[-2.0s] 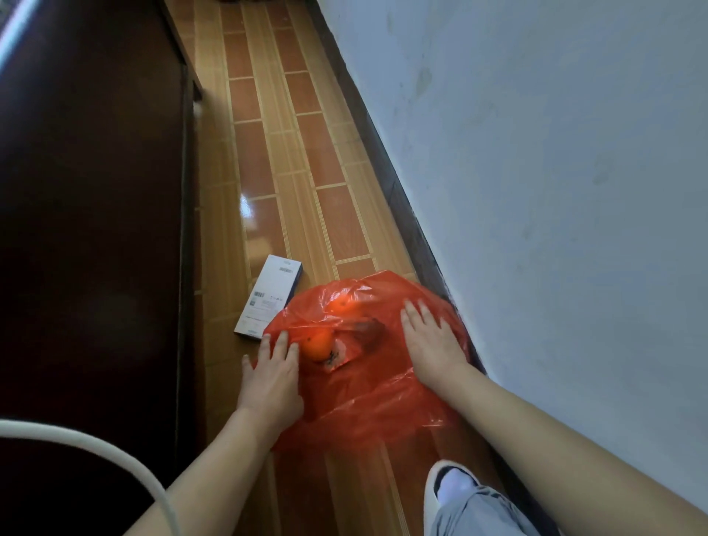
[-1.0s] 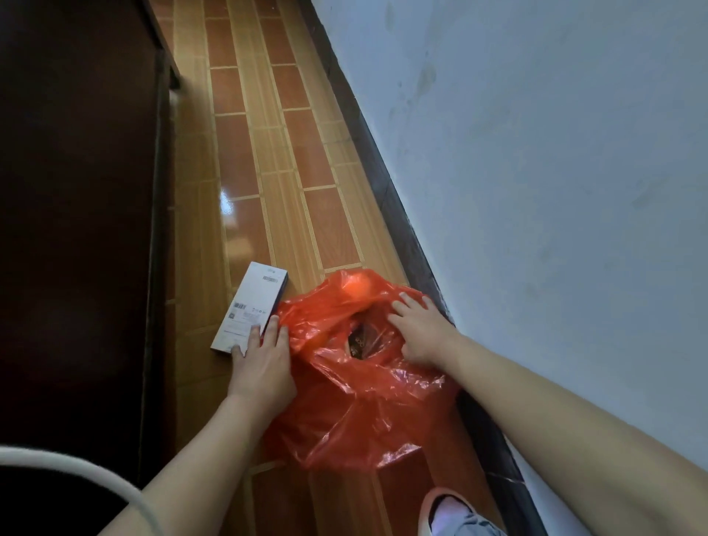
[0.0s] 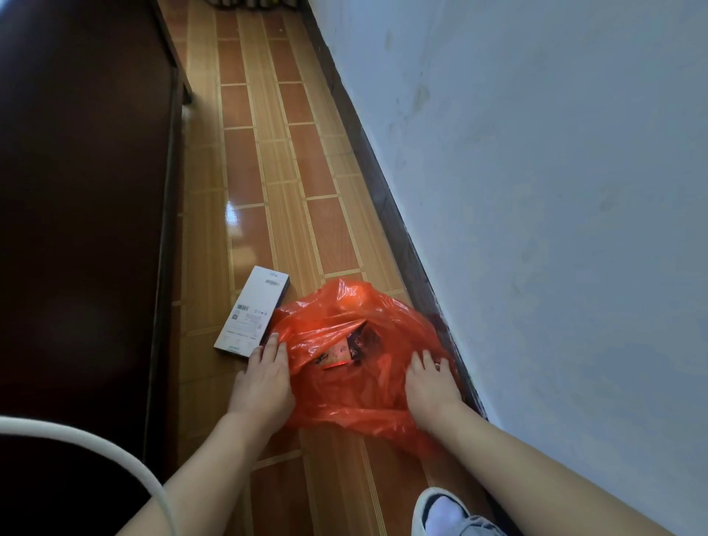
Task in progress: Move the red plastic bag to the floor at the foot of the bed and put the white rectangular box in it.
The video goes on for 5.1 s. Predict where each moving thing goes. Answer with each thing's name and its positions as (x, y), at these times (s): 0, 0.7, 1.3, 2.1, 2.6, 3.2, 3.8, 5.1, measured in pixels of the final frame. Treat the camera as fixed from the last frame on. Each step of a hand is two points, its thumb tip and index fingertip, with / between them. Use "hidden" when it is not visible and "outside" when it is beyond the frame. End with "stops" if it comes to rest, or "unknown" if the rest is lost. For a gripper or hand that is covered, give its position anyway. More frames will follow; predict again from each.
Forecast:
red plastic bag: (360, 362) (355, 370) (349, 368) (337, 369) (337, 369) (361, 383) (346, 373) (361, 372)
white rectangular box: (252, 311) (252, 311) (252, 311) (251, 305) (296, 264) (356, 343) (369, 334) (343, 338)
left hand: (283, 376)/(282, 335) (320, 349)/(326, 312) (267, 316)/(255, 297) (267, 340)/(237, 318) (273, 320)/(246, 260) (294, 357)/(274, 295) (279, 350)/(274, 331) (313, 346)/(300, 354)
right hand: (411, 392)/(409, 358) (367, 343)/(362, 300) (349, 365)/(339, 319) (347, 360)/(337, 326) (368, 328)/(364, 272) (400, 364)/(387, 320) (379, 367)/(402, 331) (384, 361)/(394, 362)

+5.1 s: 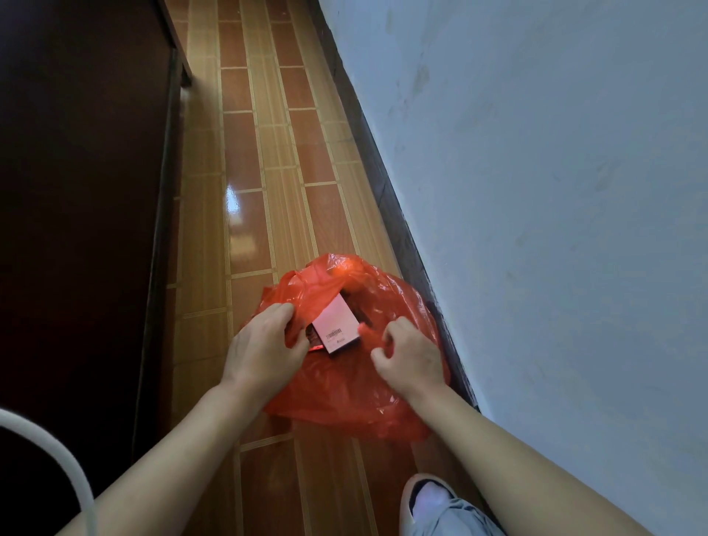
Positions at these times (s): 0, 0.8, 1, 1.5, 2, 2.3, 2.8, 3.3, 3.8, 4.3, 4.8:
red plastic bag: (352, 356) (348, 339) (349, 312) hidden hidden hidden hidden hidden hidden hidden hidden
white rectangular box: (334, 322) (337, 310) (333, 286) hidden hidden hidden hidden hidden hidden hidden hidden
left hand: (304, 329)/(291, 336) (310, 289)/(302, 290) (302, 295)/(289, 297) unknown
right hand: (377, 346)/(386, 348) (381, 277)/(391, 281) (398, 264)/(408, 272) unknown

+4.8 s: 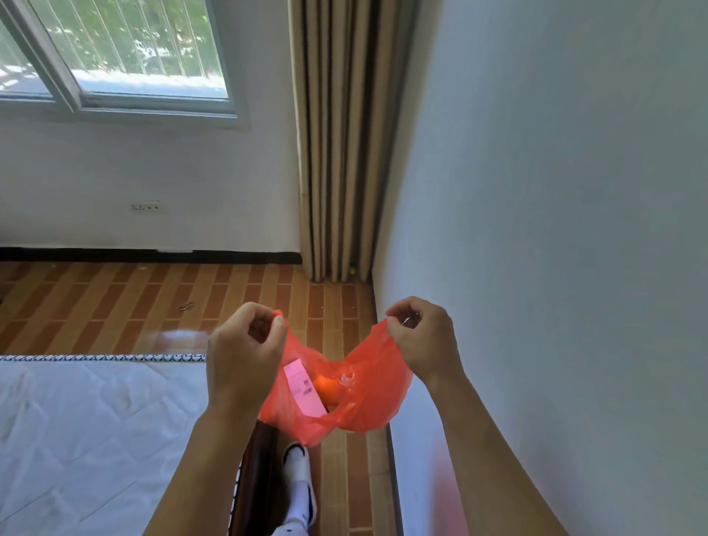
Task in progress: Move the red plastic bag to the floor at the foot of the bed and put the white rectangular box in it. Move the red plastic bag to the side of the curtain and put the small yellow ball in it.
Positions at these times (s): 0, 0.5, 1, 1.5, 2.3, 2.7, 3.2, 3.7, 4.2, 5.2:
red plastic bag: (343, 389) (326, 307) (312, 249) (306, 222) (322, 258) (329, 279) (329, 297) (321, 311) (328, 323) (322, 333)
white rectangular box: (304, 388) (303, 321) (293, 276) (297, 261) (312, 280) (320, 299) (323, 308) (321, 321) stops
left hand: (277, 320)/(280, 323) (282, 222)/(281, 224) (261, 187)/(260, 187) (269, 180)/(268, 177) (299, 236)/(299, 235) (310, 252)/(309, 252) (309, 269)/(302, 256) (304, 294)/(304, 280) (315, 284)/(310, 289) (307, 312)/(297, 311)
right hand: (393, 320)/(386, 316) (371, 247)/(364, 242) (348, 192)/(342, 187) (337, 169)/(332, 164) (346, 238)/(343, 234) (347, 251)/(343, 248) (332, 275)/(332, 271) (321, 309)/(318, 289) (317, 313)/(317, 298) (331, 321)/(332, 304)

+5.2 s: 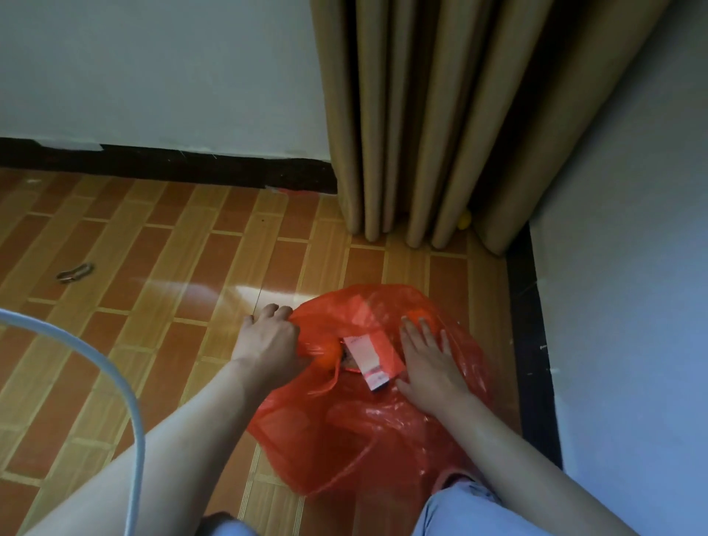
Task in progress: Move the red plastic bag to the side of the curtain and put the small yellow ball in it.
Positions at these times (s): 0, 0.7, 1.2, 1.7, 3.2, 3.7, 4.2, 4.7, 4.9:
red plastic bag: (365, 392) (385, 362) (385, 369) (393, 367) (398, 372) stops
small yellow ball: (464, 220) (464, 220) (464, 220) (464, 220) (464, 220) (460, 233) (457, 248) (451, 257) (462, 266)
left hand: (318, 352)/(293, 340) (342, 395)/(354, 351) (349, 363)/(343, 327) (330, 395)/(327, 332) (357, 336)/(350, 289) unknown
right hand: (394, 375)/(403, 320) (433, 332)/(426, 282) (370, 349)/(384, 281) (428, 415)/(445, 330) (461, 259)/(469, 221) unknown

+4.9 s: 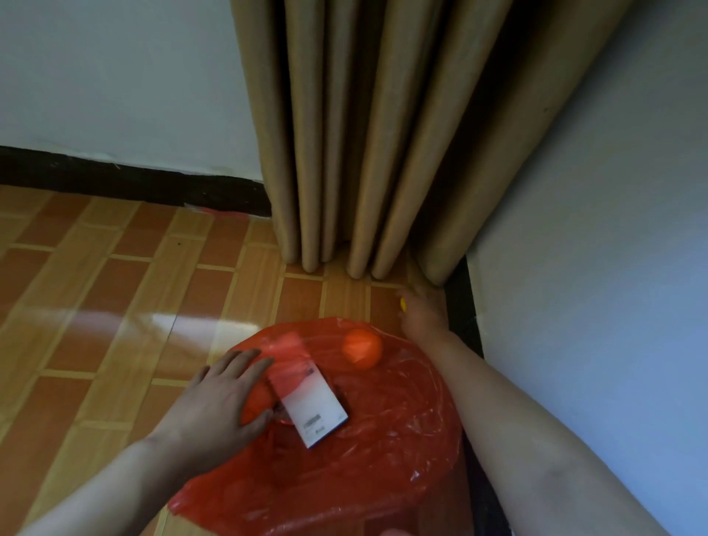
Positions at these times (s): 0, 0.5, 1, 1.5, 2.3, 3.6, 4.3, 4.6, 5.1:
red plastic bag: (332, 425) (332, 425) (330, 419) (326, 411) (340, 423) hidden hidden hidden hidden
small yellow ball: (404, 303) (330, 425) (243, 486) (243, 486) (243, 486) hidden hidden hidden hidden
left hand: (275, 406)/(271, 347) (243, 439)/(248, 372) (247, 443)/(260, 400) (223, 487)/(222, 446) (271, 410)/(270, 389) unknown
right hand: (406, 313)/(398, 294) (322, 425)/(317, 379) (327, 433)/(322, 400) (318, 478)/(327, 445) (328, 414)/(334, 416) unknown

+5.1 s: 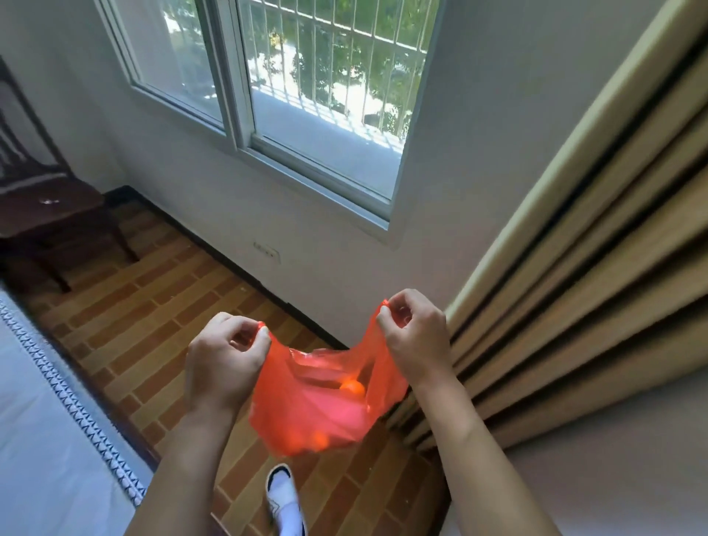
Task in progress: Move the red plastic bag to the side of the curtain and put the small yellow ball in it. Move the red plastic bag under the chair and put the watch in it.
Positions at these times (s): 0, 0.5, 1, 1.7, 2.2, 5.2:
red plastic bag: (323, 396) (227, 301) (168, 264) (115, 262) (82, 268) hidden
white rectangular box: (332, 409) (233, 310) (180, 271) (119, 267) (80, 276) (173, 356)
small yellow ball: (320, 440) (225, 334) (172, 295) hidden hidden (171, 367)
left hand: (262, 329)/(261, 333) (185, 281)/(182, 281) (122, 253)/(120, 257) (57, 284)/(55, 280) (41, 293)/(37, 290) unknown
right hand: (386, 308)/(388, 314) (282, 243)/(287, 249) (212, 209)/(216, 212) (144, 211)/(149, 212) (118, 227)/(121, 225) (187, 356)/(180, 345)

